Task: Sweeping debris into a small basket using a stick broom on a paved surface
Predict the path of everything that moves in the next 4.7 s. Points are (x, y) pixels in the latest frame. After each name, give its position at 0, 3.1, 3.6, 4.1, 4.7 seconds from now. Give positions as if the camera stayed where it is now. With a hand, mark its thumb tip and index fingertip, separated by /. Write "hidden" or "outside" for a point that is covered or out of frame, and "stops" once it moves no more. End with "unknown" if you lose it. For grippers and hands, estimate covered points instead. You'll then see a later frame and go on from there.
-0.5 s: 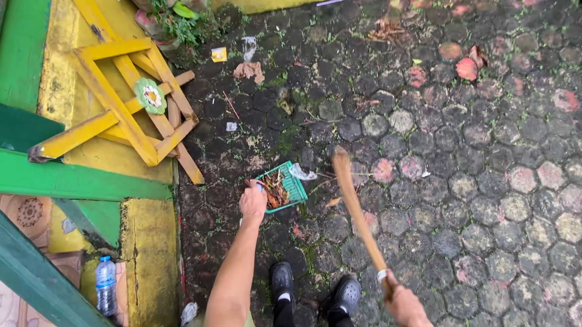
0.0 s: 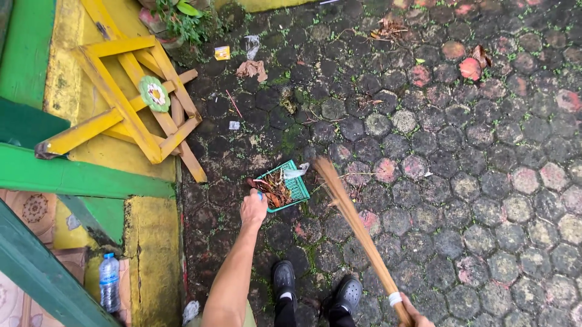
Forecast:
green basket dustpan with blue handle: (281, 187) (250, 245) (257, 227) (254, 231) (281, 226)
stick broom: hidden hidden (332, 261) (333, 259) (450, 261)
crumpled white plastic scrap: hidden (254, 233) (260, 213) (248, 218) (283, 213)
left hand: (264, 194)/(258, 193) (216, 244)/(211, 248) (236, 248)/(232, 251) (235, 258)/(230, 261) (243, 241)/(238, 238)

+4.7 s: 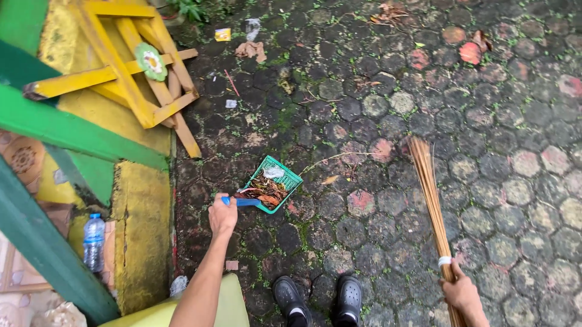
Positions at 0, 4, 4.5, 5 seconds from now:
green basket dustpan with blue handle: (271, 185) (280, 164) (264, 160) (261, 163)
stick broom: (436, 223) hidden (342, 225) (360, 216)
crumpled white plastic scrap: (273, 173) (273, 160) (257, 157) (253, 162)
long thin curved twig: (336, 155) hidden (278, 131) (275, 136)
left hand: (233, 197)/(228, 195) (243, 192)/(239, 191) (236, 184)/(232, 183) (227, 185)/(222, 184)

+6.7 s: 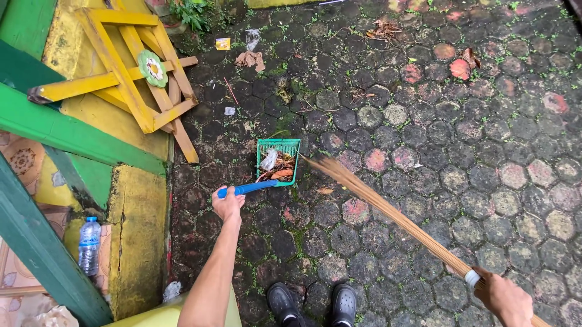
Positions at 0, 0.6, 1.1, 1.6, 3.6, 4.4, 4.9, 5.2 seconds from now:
green basket dustpan with blue handle: (277, 163) (255, 173) (258, 178) (260, 177) (298, 158) (269, 178) (268, 179) (261, 177)
stick broom: (418, 233) (386, 204) (366, 203) (369, 232) (408, 209) (380, 201) stops
crumpled white plastic scrap: (268, 160) (248, 168) (252, 173) (254, 172) (296, 152) (268, 171) (268, 171) (258, 169)
long thin curved twig: (293, 148) (302, 144) (324, 99) (338, 115) (336, 132) (316, 141) (309, 149) (307, 153)
left hand: (232, 187)/(226, 186) (219, 194)/(214, 191) (225, 199)/(221, 196) (228, 192)/(224, 189) (245, 161)/(238, 158) (241, 171)/(236, 167) (235, 170)/(229, 163) (217, 180)/(209, 178)
right hand: (482, 293)/(475, 269) (425, 261)/(430, 242) (398, 273)/(403, 266) (405, 300)/(410, 289) (434, 270)/(446, 256) (384, 235)/(392, 221) unknown

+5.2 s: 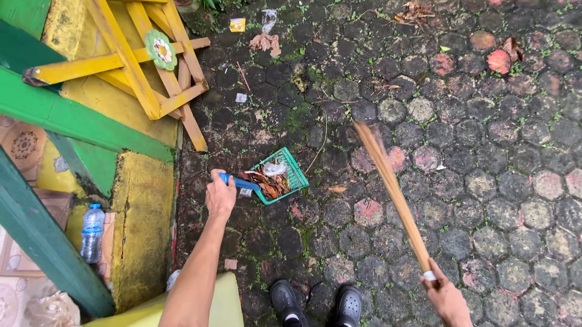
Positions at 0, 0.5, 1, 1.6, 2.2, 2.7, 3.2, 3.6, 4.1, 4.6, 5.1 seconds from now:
green basket dustpan with blue handle: (277, 176) (287, 198) (297, 202) (337, 223) (385, 242) (375, 240) (384, 251) (407, 288) (416, 291) (420, 265) (410, 246)
stick broom: (403, 211) (418, 256) (378, 252) (406, 253) (459, 277) (467, 242) (487, 227) (502, 235) (494, 217) (490, 183) (464, 166)
crumpled white plastic scrap: (275, 168) (287, 189) (296, 193) (332, 214) (380, 234) (367, 235) (374, 252) (397, 288) (406, 292) (411, 268) (401, 246)
left hand: (232, 179)/(223, 176) (258, 197)/(252, 193) (275, 194)/(270, 192) (290, 214)/(279, 213) (337, 254)/(327, 252) (355, 255)/(343, 257) (377, 288)/(368, 292) (405, 317)/(392, 321) (415, 323)/outside (419, 305)/(409, 311) (405, 285)/(396, 290)
right hand: (424, 280)/(431, 261) (412, 307)/(422, 293) outside/(395, 320) outside/(438, 326) (499, 326)/(495, 322) (506, 275)/(504, 277) (530, 249)/(516, 241) (548, 258)/(534, 251) (525, 235)/(511, 220) (535, 186)/(506, 176) (516, 168)/(480, 156)

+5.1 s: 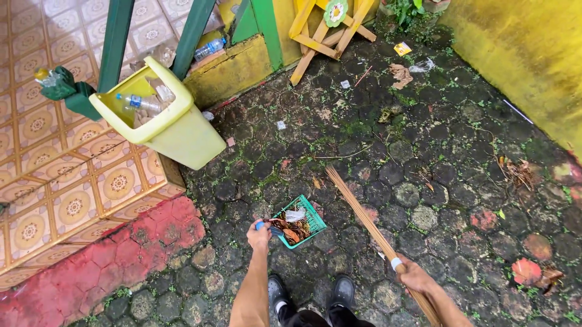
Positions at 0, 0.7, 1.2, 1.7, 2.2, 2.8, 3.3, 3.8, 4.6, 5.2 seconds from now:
stick broom: (380, 241) (358, 202) (382, 234) (421, 263) (401, 255) (383, 262) (420, 268) (387, 278) (391, 266) (372, 275)
small orange dry leaf: (316, 183) (316, 183) (316, 183) (316, 183) (316, 183) (313, 202) (317, 209) (308, 207) (305, 204) hidden
left hand: (268, 224)/(263, 220) (276, 243)/(268, 222) (285, 253)/(269, 226) (277, 241)/(267, 223) (279, 253)/(269, 226) (286, 253)/(270, 228) (295, 259)/(275, 228) (296, 256)/(276, 225) stops
right hand: (398, 279)/(397, 254) (368, 231)/(367, 214) (402, 255)/(394, 245) (445, 302)/(439, 274) (418, 296)/(416, 275) (416, 309)/(408, 285) (435, 313)/(435, 293) outside/(428, 317) (427, 320)/(422, 289) outside/(404, 298)

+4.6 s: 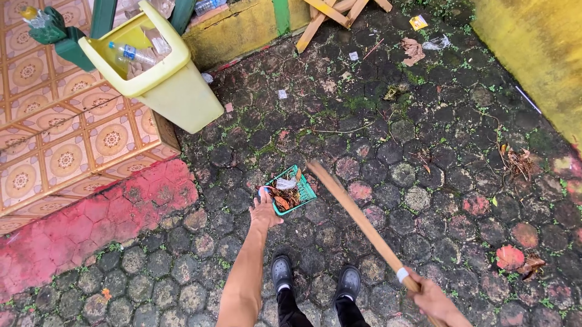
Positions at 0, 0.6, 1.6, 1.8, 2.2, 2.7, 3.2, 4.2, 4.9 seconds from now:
green basket dustpan with blue handle: (289, 191) (285, 191) (284, 192) (285, 194) (289, 202) (295, 200) (335, 221) (420, 248) (472, 317)
stick broom: (377, 243) (358, 250) (336, 258) (347, 261) (349, 268) (356, 256) (392, 281) outside outside
crumpled white plastic scrap: (286, 183) (280, 185) (278, 184) (281, 186) (285, 194) (291, 193) (332, 212) (419, 237) (471, 304)
left hand: (283, 224)/(266, 190) (283, 223)/(266, 190) (275, 223)/(267, 189) (273, 226)/(265, 191) (272, 210)/(267, 202) (271, 210)/(265, 205) (303, 202)/(298, 198) (408, 225)/(403, 218) (457, 279)/(449, 269)
right hand: (406, 296)/(406, 267) (393, 302)/(387, 274) (360, 315)/(360, 290) (364, 322)/(367, 294) outside/(362, 315) (360, 326)/(369, 307) (383, 322)/(397, 304) outside outside

